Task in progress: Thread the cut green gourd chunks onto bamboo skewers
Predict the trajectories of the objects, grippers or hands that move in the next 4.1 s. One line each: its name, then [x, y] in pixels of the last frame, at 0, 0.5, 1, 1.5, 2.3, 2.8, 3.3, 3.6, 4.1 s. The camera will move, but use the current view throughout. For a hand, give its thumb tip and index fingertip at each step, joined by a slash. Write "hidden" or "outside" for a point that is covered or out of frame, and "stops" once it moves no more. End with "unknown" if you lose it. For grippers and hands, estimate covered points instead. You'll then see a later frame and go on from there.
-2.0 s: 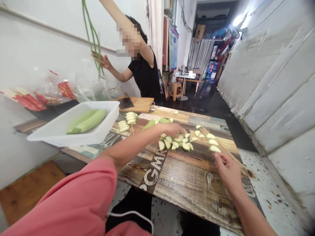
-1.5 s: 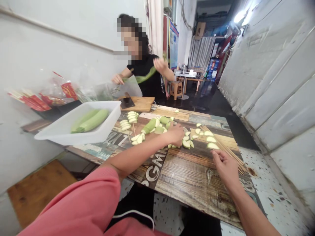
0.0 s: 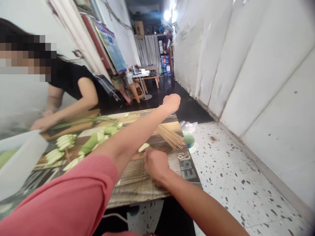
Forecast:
bamboo skewer loaded with gourd slices: [144, 147] [157, 130] [140, 127] [141, 126] [128, 139] [127, 141] stops
left hand: [177, 103]/[176, 104] [130, 147]/[135, 142] [126, 148]/[132, 144] [136, 144]/[136, 143] [111, 128]/[112, 128] [111, 128]/[111, 128] [111, 128]/[111, 128] [113, 129]/[111, 130] [116, 131]/[112, 132]
right hand: [148, 155]/[148, 154] [159, 140]/[159, 140] [142, 134]/[146, 136] [143, 135]/[145, 135] [134, 149]/[135, 146] [133, 150]/[134, 149] [133, 150]/[134, 148] [132, 151]/[134, 149] [130, 152]/[134, 151]

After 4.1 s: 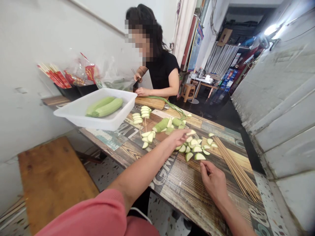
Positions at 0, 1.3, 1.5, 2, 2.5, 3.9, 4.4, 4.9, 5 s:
bamboo skewer loaded with gourd slices: [198, 150] [199, 148] [204, 146] [200, 148] [201, 148] [145, 112] stops
half-moon green gourd slice: [191, 132] [194, 135] [200, 132] [196, 134] [196, 135] [145, 108] stops
left hand: [191, 131]/[188, 131] [194, 135]/[192, 135] [195, 129]/[193, 132] [198, 133]/[194, 135] [197, 134]/[192, 136] unknown
right hand: [202, 164]/[200, 163] [203, 162]/[200, 162] [206, 161]/[204, 159] [205, 162]/[202, 160] [205, 163]/[203, 162] [136, 119]/[140, 122] [226, 144]/[225, 144] [237, 162]/[235, 163] [238, 162]/[236, 163]

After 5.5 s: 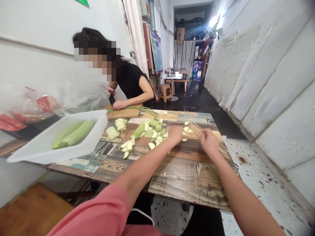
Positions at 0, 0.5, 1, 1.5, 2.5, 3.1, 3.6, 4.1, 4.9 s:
thin bamboo skewer: [199, 129] [179, 138] [178, 139] [178, 140] [179, 141] [176, 144] stops
left hand: [183, 135]/[183, 133] [166, 122]/[166, 123] [165, 122]/[165, 123] [165, 122]/[165, 123] [166, 122]/[165, 123] [166, 122]/[166, 123] [166, 123]/[167, 123] [168, 124]/[168, 124] [170, 124]/[170, 125]
right hand: [203, 135]/[201, 132] [181, 144]/[179, 140] [180, 145]/[178, 141] [180, 145]/[179, 142] [178, 145]/[178, 143] [174, 144]/[173, 147] stops

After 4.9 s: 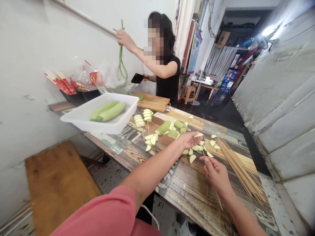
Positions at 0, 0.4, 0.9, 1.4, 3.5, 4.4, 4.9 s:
thin bamboo skewer: [205, 158] [205, 157] [205, 158] [207, 159] hidden [224, 156] [222, 153]
half-moon green gourd slice: [198, 135] [198, 135] [200, 136] [201, 136] [210, 146] [226, 148] [224, 148]
left hand: [199, 133]/[199, 133] [199, 133]/[199, 133] [199, 134]/[200, 135] [200, 135]/[201, 135] [211, 144]/[209, 143] [206, 147]/[207, 146] [203, 152]/[208, 149]

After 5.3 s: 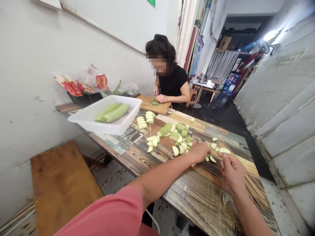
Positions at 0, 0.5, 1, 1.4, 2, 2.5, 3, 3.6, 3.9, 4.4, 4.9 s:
thin bamboo skewer: [223, 156] [215, 156] [209, 160] stops
half-moon green gourd slice: [224, 151] [215, 151] [208, 156] stops
half-moon green gourd slice: hidden [203, 137] [195, 130] [194, 130] [195, 130] [196, 131] [198, 132] [199, 131] [200, 131] [196, 129] [200, 131]
left hand: [206, 154]/[211, 155] [204, 135]/[203, 134] [196, 129]/[194, 129] [194, 128]/[192, 129] [195, 128]/[192, 129] [197, 129]/[193, 130] [198, 131]/[194, 130] [197, 130]/[195, 130] stops
right hand: [222, 154]/[218, 155] [214, 157]/[210, 157] [208, 162]/[204, 162] stops

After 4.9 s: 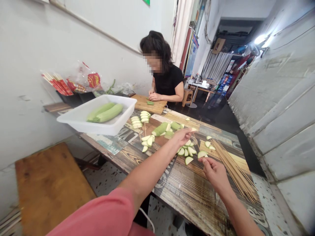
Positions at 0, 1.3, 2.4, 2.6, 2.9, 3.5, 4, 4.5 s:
thin bamboo skewer: [203, 159] [202, 157] [200, 159] [202, 159] [203, 158] [209, 155] [216, 156] [205, 156]
half-moon green gourd slice: [202, 155] [201, 153] [200, 154] [201, 154] [202, 153] [209, 150] [217, 149] [206, 152]
half-moon green gourd slice: [194, 130] [193, 131] [194, 133] [195, 135] [198, 137] [207, 144] [216, 144] [203, 146]
left hand: [192, 130]/[191, 129] [192, 129]/[191, 131] [194, 131]/[192, 133] [196, 132]/[194, 134] [197, 134]/[196, 136] [205, 139]/[205, 144] [190, 146]/[189, 143] [190, 129]/[192, 131]
right hand: [202, 159]/[198, 161] [202, 157]/[198, 159] [199, 158]/[196, 160] [201, 159]/[198, 161] [202, 157]/[198, 160] [208, 153]/[205, 155] [215, 153]/[211, 154] [205, 156]/[202, 159]

